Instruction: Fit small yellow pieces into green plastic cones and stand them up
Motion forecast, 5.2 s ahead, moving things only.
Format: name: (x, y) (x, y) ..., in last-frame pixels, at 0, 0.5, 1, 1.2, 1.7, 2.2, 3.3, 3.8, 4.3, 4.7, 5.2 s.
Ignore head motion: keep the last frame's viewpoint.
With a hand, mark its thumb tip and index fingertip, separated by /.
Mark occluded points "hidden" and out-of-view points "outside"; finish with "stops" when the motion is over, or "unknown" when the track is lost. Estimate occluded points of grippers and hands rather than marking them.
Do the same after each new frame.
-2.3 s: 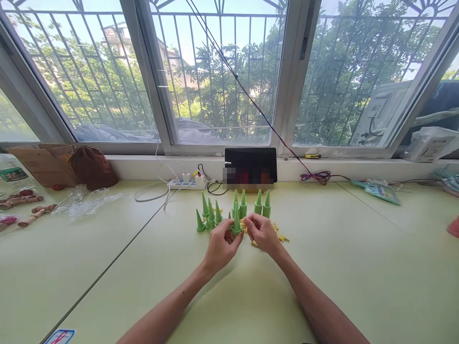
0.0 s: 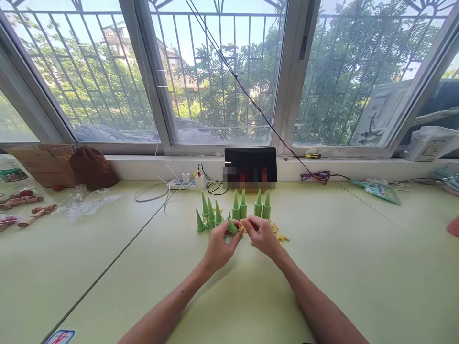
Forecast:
green plastic cone: (232, 227) (232, 234) (232, 235) (232, 235) (232, 236) (232, 237) (231, 235) (233, 228) (236, 232) (236, 232) (234, 228)

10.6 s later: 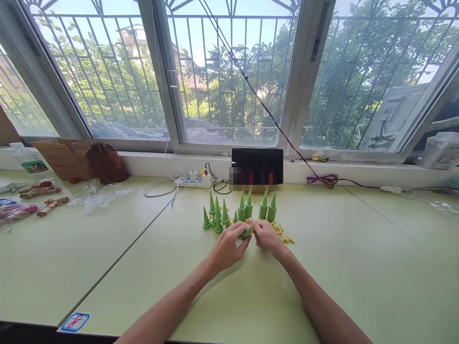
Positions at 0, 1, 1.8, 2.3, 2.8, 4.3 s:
green plastic cone: (246, 233) (235, 227) (246, 242) (237, 237) (245, 242) (210, 228)
left hand: (250, 236)/(253, 235) (241, 228)/(246, 223) (253, 242)/(239, 252) (244, 232)/(237, 244) (246, 240)/(246, 241) unknown
right hand: (249, 218)/(259, 233) (250, 217)/(256, 231) (256, 215)/(263, 229) (253, 217)/(254, 231) (255, 211)/(254, 225) (251, 214)/(255, 229)

